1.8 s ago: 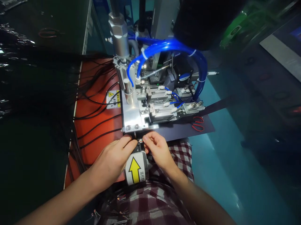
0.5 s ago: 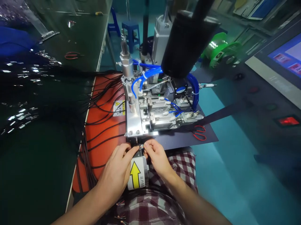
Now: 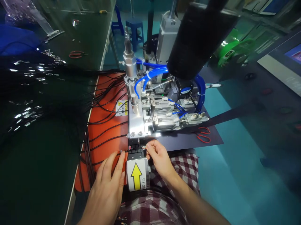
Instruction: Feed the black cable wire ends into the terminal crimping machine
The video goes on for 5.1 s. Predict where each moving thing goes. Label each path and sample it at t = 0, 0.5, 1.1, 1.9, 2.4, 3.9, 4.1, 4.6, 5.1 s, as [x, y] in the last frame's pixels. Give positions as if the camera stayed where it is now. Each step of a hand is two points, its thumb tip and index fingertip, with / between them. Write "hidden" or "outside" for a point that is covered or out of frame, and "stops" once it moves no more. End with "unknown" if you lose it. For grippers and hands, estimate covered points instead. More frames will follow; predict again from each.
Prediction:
black cable with stripped wire ends: [97, 164] [95, 158] [98, 151] [96, 151] [104, 140] stops
black cable with stripped wire ends: hidden hidden hidden hidden hidden [138, 167] [144, 163] [141, 159] [140, 158]
left hand: [120, 171]/[124, 152] [117, 171]/[124, 151] [124, 165]/[132, 149] [114, 166]/[122, 149] [112, 168]/[121, 151] [135, 175]/[142, 174] [140, 167]/[145, 171] [138, 161]/[142, 171] [138, 160]/[142, 170]
right hand: [147, 143]/[147, 149] [147, 143]/[147, 149] [146, 143]/[147, 148] [146, 143]/[147, 148] [160, 142]/[153, 149] [146, 164]/[145, 169] [153, 157]/[149, 160] [148, 154]/[147, 159] [146, 157]/[146, 162]

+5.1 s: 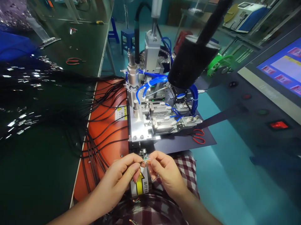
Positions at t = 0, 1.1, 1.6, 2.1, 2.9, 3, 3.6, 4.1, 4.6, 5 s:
black cable with stripped wire ends: [143, 161] [141, 162] [141, 163] [140, 164] [141, 164] [141, 164] [142, 162] [141, 153] [144, 152] [144, 151]
left hand: [141, 163]/[145, 172] [142, 157]/[142, 162] [145, 162]/[143, 162] [143, 162]/[140, 165] [143, 163]/[141, 167] [143, 162]/[141, 166] [144, 161]/[142, 163] [135, 155]/[141, 155] [133, 158]/[143, 151] [134, 157]/[143, 151]
right hand: [149, 159]/[149, 165] [142, 165]/[144, 170] [141, 165]/[142, 171] [144, 165]/[143, 168] [144, 163]/[142, 163] [144, 163]/[143, 164] [144, 161]/[144, 168] [149, 150]/[150, 156] stops

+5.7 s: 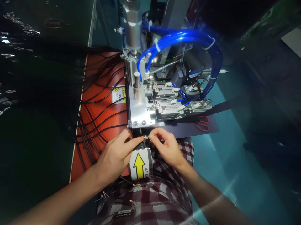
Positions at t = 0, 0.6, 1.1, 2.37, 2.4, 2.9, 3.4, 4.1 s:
right hand: [151, 136]/[151, 140] [151, 136]/[151, 140] [151, 136]/[151, 141] [152, 134]/[151, 136] [152, 134]/[151, 137] [151, 135]/[150, 139] [146, 134]/[146, 137] [147, 134]/[148, 137]

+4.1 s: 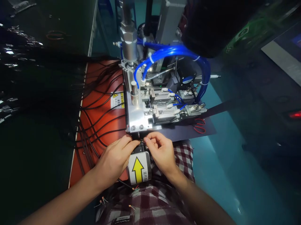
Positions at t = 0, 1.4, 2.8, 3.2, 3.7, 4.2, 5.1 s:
black cable with stripped wire ends: [141, 141] [142, 141] [135, 140] [136, 140] [140, 141] [143, 140] [126, 144]
left hand: [131, 147]/[140, 143] [132, 148]/[140, 143] [125, 147]/[130, 148] [121, 150]/[129, 151] [129, 152]/[138, 145] [135, 151]/[143, 141] [117, 163]/[120, 146]

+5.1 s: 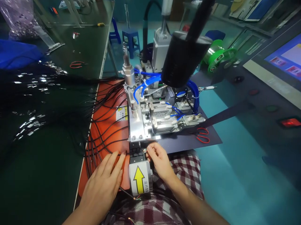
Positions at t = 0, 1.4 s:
left hand: [121, 171]/[124, 155] [137, 196]/[143, 201]
right hand: [149, 145]/[148, 151] [161, 152]/[157, 157]

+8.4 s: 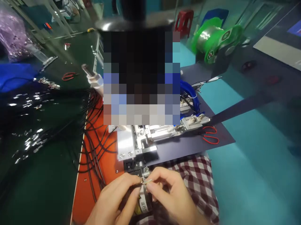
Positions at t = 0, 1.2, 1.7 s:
black cable with stripped wire ends: [143, 182] [136, 190] [135, 189]
left hand: [141, 192]/[147, 181] [137, 190]/[138, 190] [136, 189]/[135, 188]
right hand: [147, 183]/[146, 189] [138, 192]/[139, 201] [138, 193]/[139, 203]

